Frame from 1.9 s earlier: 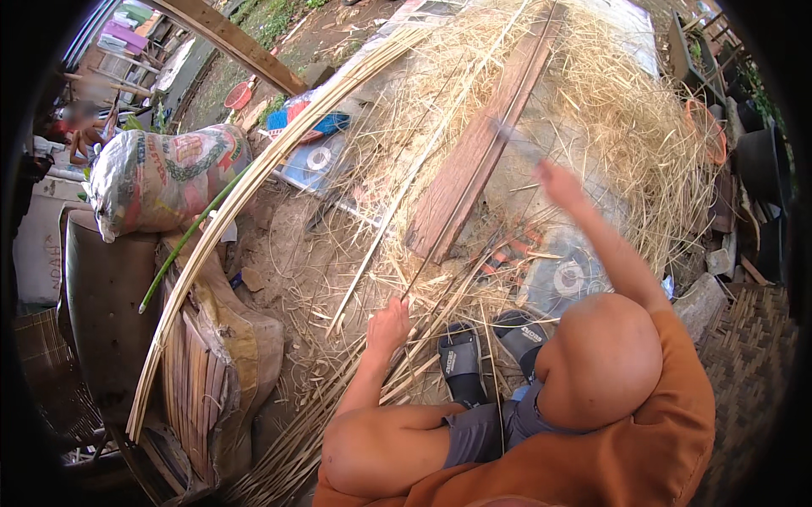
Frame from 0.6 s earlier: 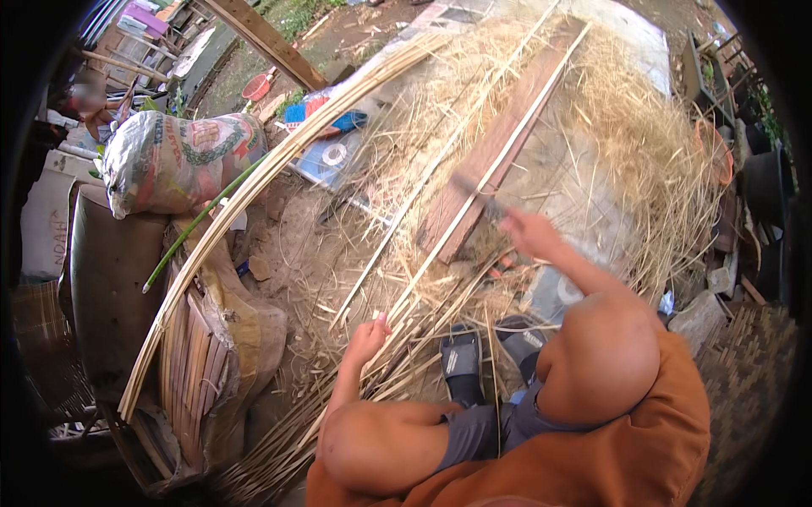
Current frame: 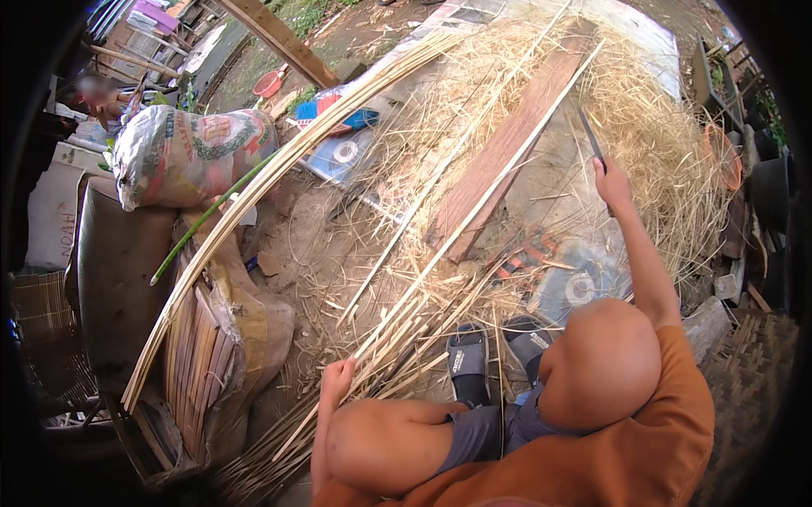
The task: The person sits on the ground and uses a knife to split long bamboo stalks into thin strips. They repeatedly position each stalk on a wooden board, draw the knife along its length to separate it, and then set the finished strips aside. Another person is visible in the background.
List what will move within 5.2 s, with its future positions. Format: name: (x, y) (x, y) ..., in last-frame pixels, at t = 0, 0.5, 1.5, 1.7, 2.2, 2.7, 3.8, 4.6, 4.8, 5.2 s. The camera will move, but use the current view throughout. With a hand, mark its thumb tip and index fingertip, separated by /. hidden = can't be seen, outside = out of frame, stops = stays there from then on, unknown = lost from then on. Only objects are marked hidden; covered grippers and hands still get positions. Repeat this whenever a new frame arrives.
knife with black handle: (593, 139) (603, 143) (451, 293) (556, 154) (524, 171) (537, 155) (535, 161) (572, 132) (475, 231) (573, 138)
thin bamboo strip: (453, 238) (460, 229) (447, 250) (454, 251) (438, 263) (439, 262) (433, 275) (416, 303) stops
left hand: (358, 354)/(357, 367) (399, 310)/(393, 316) (414, 304)/(405, 309) (406, 318)/(398, 324) (377, 351)/(377, 360) (401, 316)/(403, 325) (415, 311)/(407, 316) (388, 341)/(387, 360) (416, 307)/(412, 314) (412, 315)/(408, 324)
right hand: (589, 165)/(593, 164) (585, 163)/(589, 165) (484, 288)/(479, 268) (561, 181)/(566, 175) (531, 197)/(535, 186) (547, 182)/(550, 179) (553, 187)/(558, 184) (565, 156)/(571, 157) (505, 256)/(503, 240) (566, 171)/(570, 172)

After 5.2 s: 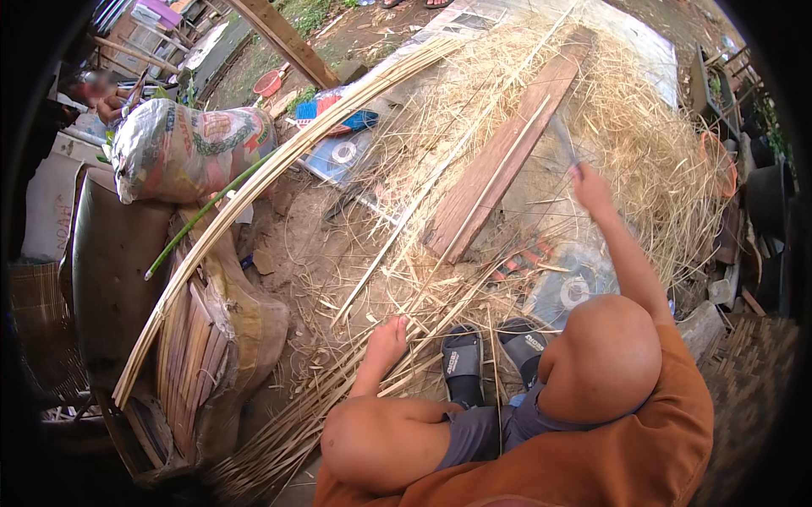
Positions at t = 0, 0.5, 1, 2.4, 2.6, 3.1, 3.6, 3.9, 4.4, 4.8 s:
knife with black handle: (567, 144) (487, 208) (465, 262) (480, 221) (532, 169) (521, 174) (530, 185) (523, 198) stops
thin bamboo strip: (407, 308) (401, 309) (408, 305) (386, 328) (382, 330) (392, 316) (386, 331) (385, 388) (404, 362) (354, 343)
left hand: (405, 318)/(401, 327) (398, 312)/(396, 334) (401, 309)/(403, 318) (391, 324)/(389, 333) (389, 322)/(386, 331) (404, 300)/(400, 310) (389, 330)/(391, 342) (379, 389)/(376, 391) (407, 364)/(405, 362) (379, 314)/(375, 321)
right hand: (559, 177)/(563, 178) (503, 235)/(504, 223) (503, 253)/(504, 245) (517, 222)/(520, 210) (536, 198)/(538, 190) (529, 210)/(531, 197) (543, 205)/(546, 197) (532, 224)/(534, 214) stops

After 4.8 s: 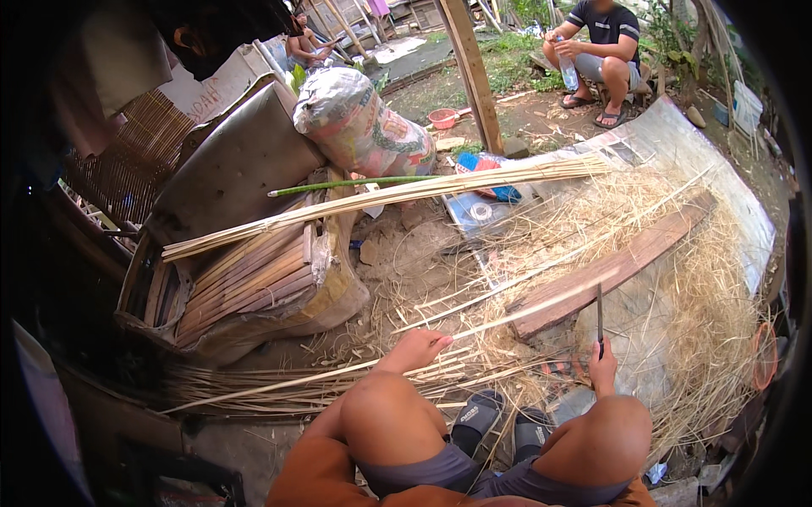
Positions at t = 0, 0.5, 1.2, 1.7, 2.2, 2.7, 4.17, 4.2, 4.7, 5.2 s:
knife with black handle: (600, 322) (601, 327) (600, 333) (596, 332) (594, 333) (521, 369) (531, 326) (490, 360) (545, 315) (489, 364)
thin bamboo strip: (412, 350) (366, 397) hidden hidden hidden hidden hidden hidden hidden hidden
thin bamboo strip: (561, 260) (561, 260) (561, 260) (573, 226) (584, 173) (577, 293) (565, 315) (563, 317) (568, 317) (570, 312)
left hand: (451, 338)/(441, 343) (341, 380)/(336, 372) (446, 292)/(445, 293) (441, 261)/(437, 248) (490, 234)/(490, 243) (575, 301)/(562, 299) (609, 278)/(602, 280) stops
right hand: (599, 345)/(606, 335) (600, 350)/(607, 342) (592, 358)/(601, 349) (590, 359)/(600, 351) (579, 362)/(592, 355) (521, 392)/(515, 387) (538, 371)/(540, 363) (531, 379)/(533, 369) (552, 364)/(553, 353) (513, 414)/(509, 399)

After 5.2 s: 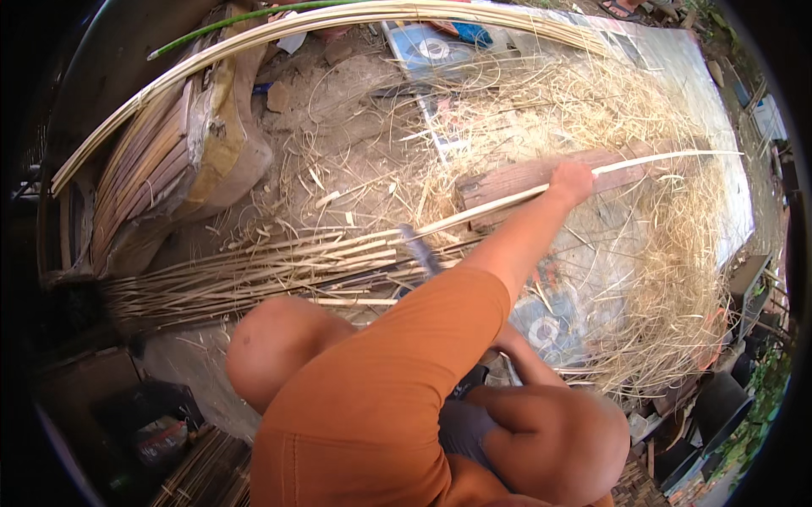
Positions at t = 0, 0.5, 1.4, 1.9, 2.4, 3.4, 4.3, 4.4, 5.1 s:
knife with black handle: (426, 257) (569, 223) (523, 219) (474, 220) (598, 212) (547, 204) (452, 234) (533, 210) (602, 211)
thin bamboo strip: (529, 193) (525, 188) (576, 187) (562, 173) (566, 194) (553, 182) (538, 177) (542, 190) (543, 187)
left hand: (598, 179)/(583, 182) (458, 196)/(427, 192) (411, 230)/(401, 238) (409, 234)/(395, 236) (413, 224)/(396, 238) (384, 228)/(371, 251) (398, 239)/(386, 238) (387, 242)/(374, 240) (396, 229)/(380, 241)
right hand: (454, 332)/(450, 307) (572, 276)/(588, 251) (558, 236)/(564, 227) (537, 242)/(545, 234) (580, 249)/(583, 249) (534, 241)/(543, 231) (531, 251)/(537, 239) (553, 243)/(560, 233) (582, 245)/(591, 237)

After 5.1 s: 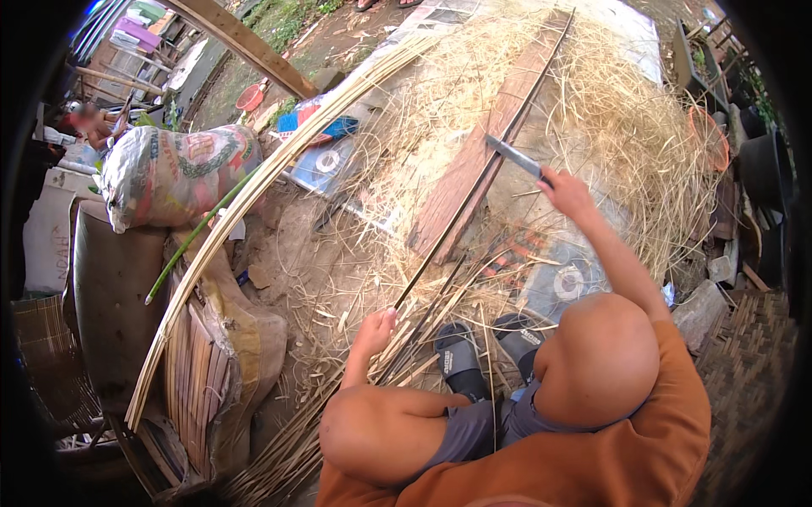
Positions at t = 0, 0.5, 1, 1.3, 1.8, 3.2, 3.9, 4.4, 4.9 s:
knife with black handle: (521, 161) (554, 131) (561, 134) (491, 186) (556, 140) (544, 133) (469, 206) (471, 210) (436, 286)
thin bamboo strip: (473, 188) (457, 210) (459, 213) (454, 218) (443, 220) (447, 232) (429, 250) (434, 252) (425, 267)
left hand: (397, 307)/(395, 323) (381, 329)/(377, 331) (397, 314)/(392, 320) (378, 327)/(383, 346) (384, 325)/(384, 332) (385, 325)/(385, 340) (389, 333)/(381, 339) (383, 331)/(375, 338) (363, 350)/(375, 365)
right hand: (531, 199)/(534, 186) (556, 161)/(560, 160) (556, 161)/(562, 160) (507, 214)/(509, 206) (561, 172)/(561, 169) (545, 163)/(551, 161) (514, 216)/(513, 198) (504, 228)/(504, 216) (486, 264)/(480, 249)

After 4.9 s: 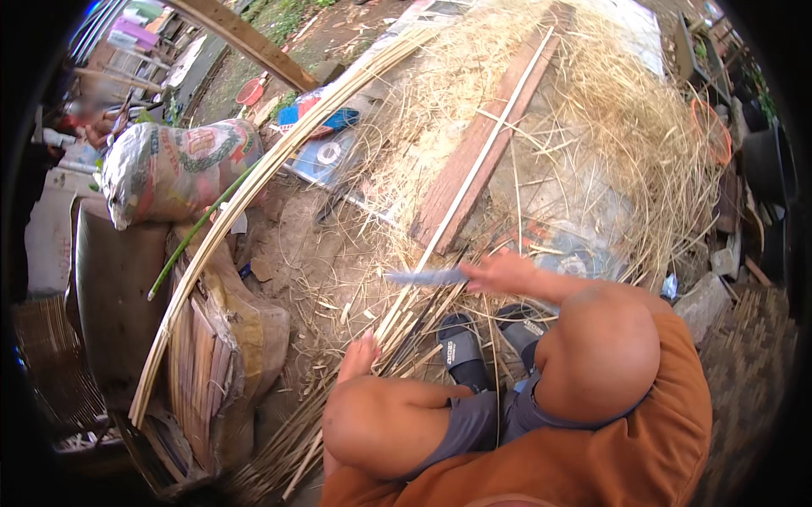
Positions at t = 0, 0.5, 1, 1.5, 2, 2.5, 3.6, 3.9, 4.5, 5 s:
knife with black handle: (436, 276) (496, 168) (490, 177) (466, 215) (513, 157) (466, 212) (585, 125) (451, 240) (489, 181) (474, 196)
thin bamboo strip: (425, 259) (419, 258) (412, 274) (416, 277) (404, 292) (403, 304) (398, 309) (385, 322) (392, 312) (383, 329)
left hand: (363, 342)/(375, 358) (386, 313)/(388, 326) (391, 309)/(389, 318) (403, 299)/(397, 304) (403, 297)/(399, 306) (396, 311)/(396, 328) (391, 317)/(388, 325) (376, 328)/(382, 347) (395, 302)/(398, 318) (388, 320)/(389, 340)
right hand: (485, 255)/(480, 239) (508, 206)/(510, 192) (510, 211)/(510, 199) (491, 240)/(487, 222) (527, 186)/(529, 179) (497, 224)/(496, 208) (566, 150)/(571, 145) (490, 242)/(489, 226) (499, 212)/(501, 198) (509, 202)/(511, 192)

